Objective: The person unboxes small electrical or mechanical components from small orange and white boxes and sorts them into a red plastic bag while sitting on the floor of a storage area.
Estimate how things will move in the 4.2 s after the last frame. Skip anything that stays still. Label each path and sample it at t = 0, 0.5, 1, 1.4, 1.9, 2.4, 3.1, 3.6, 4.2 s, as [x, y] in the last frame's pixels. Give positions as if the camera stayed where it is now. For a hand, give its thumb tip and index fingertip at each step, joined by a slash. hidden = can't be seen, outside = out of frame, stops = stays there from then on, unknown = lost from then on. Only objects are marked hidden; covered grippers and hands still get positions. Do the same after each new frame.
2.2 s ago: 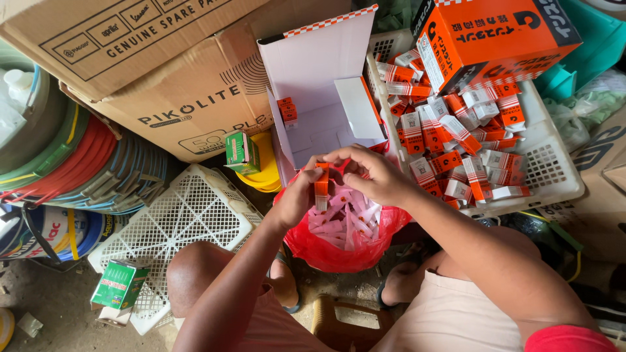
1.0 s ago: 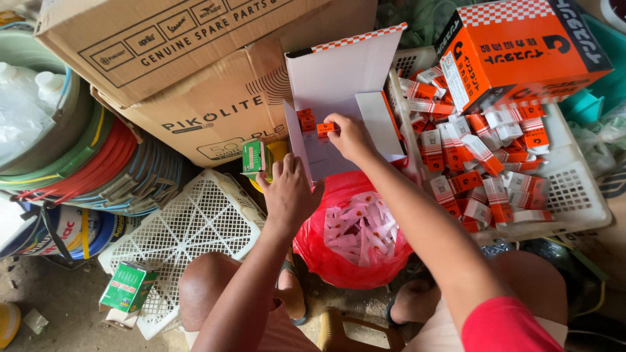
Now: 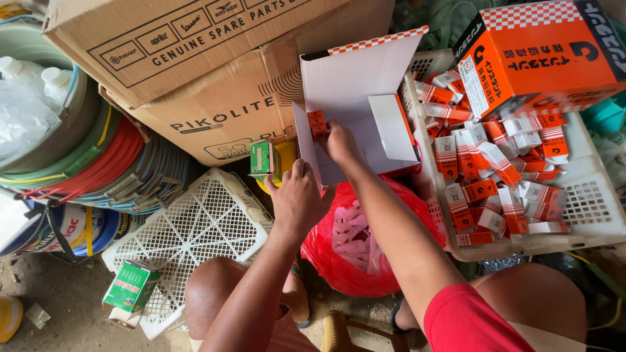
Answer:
small white glue bottle: hidden hidden hidden hidden hidden hidden [372, 228] [362, 206] hidden
left hand: [332, 191]/[305, 168] [334, 190]/[311, 166] [344, 191]/[343, 181] [347, 197]/[345, 191] [346, 197]/[342, 190] [346, 199]/[342, 191] [353, 207]/[352, 195] [356, 221]/[354, 212] [334, 232]/[331, 228]
right hand: [321, 136]/[328, 127] [325, 128]/[332, 114] [367, 192]/[366, 182] [365, 237]/[365, 236] [362, 238]/[365, 237] [366, 230]/[368, 231] [367, 213]/[366, 209] [379, 188]/[372, 183] [378, 194]/[374, 192]

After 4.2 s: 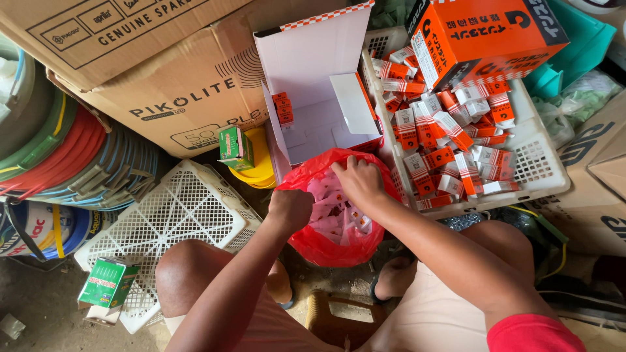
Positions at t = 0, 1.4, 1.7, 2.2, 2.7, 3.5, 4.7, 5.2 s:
small orange and white glue box: hidden [343, 165] [334, 169] [337, 170] [324, 169] [321, 165] [327, 191] [331, 180]
left hand: [307, 210]/[304, 207] [335, 180]/[327, 148] [345, 180]/[335, 152] [342, 181]/[339, 158] [323, 173]/[324, 171] [307, 163]/[305, 151] [338, 223]/[322, 188] [336, 206]/[336, 166]
right hand: [346, 170]/[342, 168] [345, 176]/[346, 157] [343, 167]/[339, 161] [350, 170]/[340, 153] [345, 173]/[328, 170] [332, 182]/[329, 177] [336, 205]/[344, 193] [335, 194]/[348, 183]

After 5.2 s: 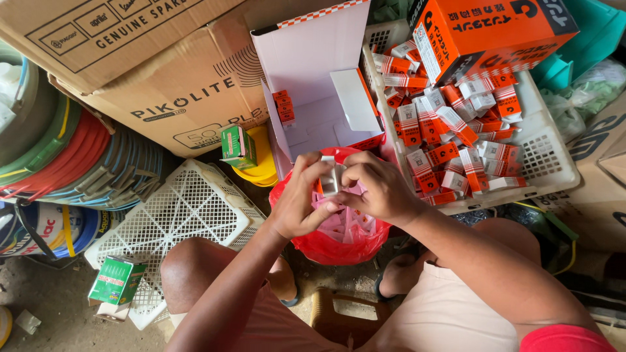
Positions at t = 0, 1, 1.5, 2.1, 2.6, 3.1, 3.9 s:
small orange and white glue box: [329, 179] [314, 163] [316, 163] [317, 163] [312, 160] [309, 158] [331, 175]
left hand: [333, 205]/[333, 165] [322, 177]/[313, 144] [323, 177]/[318, 144] [324, 176]/[318, 144] [321, 172]/[315, 141] [320, 172]/[312, 140] [345, 189]/[339, 152]
right hand: [333, 193]/[346, 182] [330, 204]/[322, 202] [349, 203]/[341, 207] [344, 196]/[348, 200] [346, 206]/[349, 208] [337, 195]/[341, 193] [341, 168]/[338, 157]

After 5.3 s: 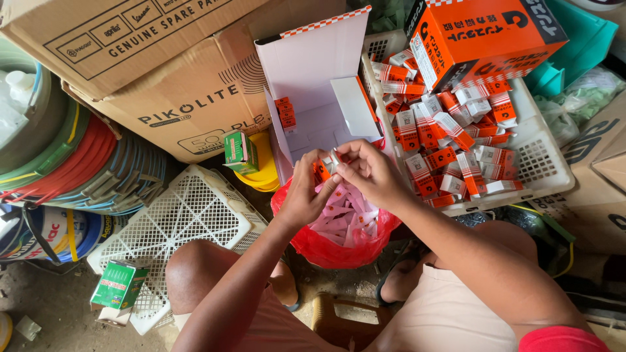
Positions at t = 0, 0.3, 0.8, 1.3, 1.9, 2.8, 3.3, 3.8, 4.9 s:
small orange and white glue box: [326, 167] [322, 169] [332, 166] [324, 161] [311, 119] [291, 128] stops
small orange and white glue box: [454, 132] [454, 132] [454, 132] [454, 132] [454, 132] [454, 132] [454, 132] hidden [367, 152]
left hand: [339, 178]/[328, 154] [337, 177]/[323, 152] [343, 181]/[330, 152] [334, 176]/[321, 145] [293, 167]/[288, 142] [295, 172]/[279, 147] [295, 171]/[279, 145] [308, 174]/[301, 147] [328, 179]/[329, 153]
right hand: [340, 168]/[340, 151] [332, 173]/[332, 160] [343, 167]/[343, 163] [326, 172]/[323, 156] [318, 122]/[315, 107] [288, 137]/[293, 110] [304, 118]/[304, 90] [418, 122]/[414, 108] [377, 160]/[377, 138]

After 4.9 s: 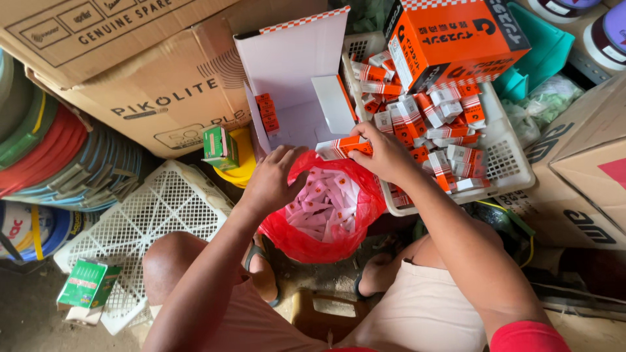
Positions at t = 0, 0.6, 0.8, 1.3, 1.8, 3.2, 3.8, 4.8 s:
small orange and white glue box: [344, 148] [335, 161] [333, 164] [317, 171] [310, 170] [311, 168] [302, 167] [290, 156]
left hand: [306, 174]/[307, 148] [298, 171]/[298, 147] [301, 171]/[301, 147] [318, 181]/[323, 153] [315, 183]/[310, 159] [323, 179]/[307, 162] [315, 176]/[295, 146] [303, 166]/[289, 140]
right hand: [354, 156]/[354, 134] [344, 162]/[336, 144] [341, 164]/[328, 147] [326, 176]/[327, 175] [319, 179]/[310, 168] [324, 179]/[326, 170] [315, 177]/[311, 160] [325, 197]/[321, 199]

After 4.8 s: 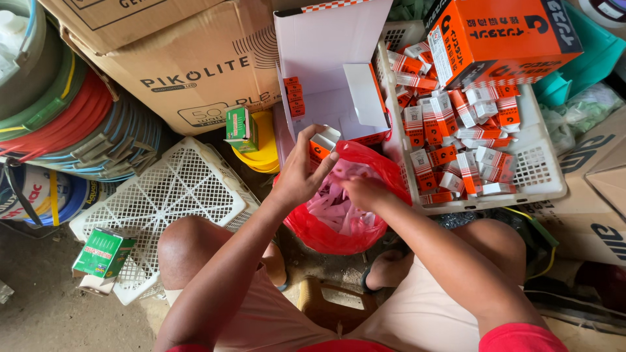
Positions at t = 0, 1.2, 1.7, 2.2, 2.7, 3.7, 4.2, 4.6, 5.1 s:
small orange and white glue box: [323, 145] [320, 152] [328, 157] [329, 154] [330, 154] [333, 170] [347, 166] [346, 163] [335, 152]
small white glue bottle: hidden hidden hidden hidden hidden [342, 147] [385, 134] [362, 149] [337, 148]
left hand: [337, 156]/[323, 128] [334, 170]/[319, 136] [338, 175]/[329, 141] [339, 173]/[330, 138] [338, 172]/[331, 137] [340, 188]/[336, 153] [354, 184]/[350, 150] [361, 176]/[352, 143] [350, 163]/[338, 128]
right hand: [347, 189]/[342, 191] [348, 170]/[350, 163] [367, 174]/[366, 177] [345, 177]/[343, 173] [342, 184]/[335, 173] [361, 156]/[355, 163] [383, 148]/[375, 141] [361, 160]/[366, 137] [370, 148]/[369, 157]

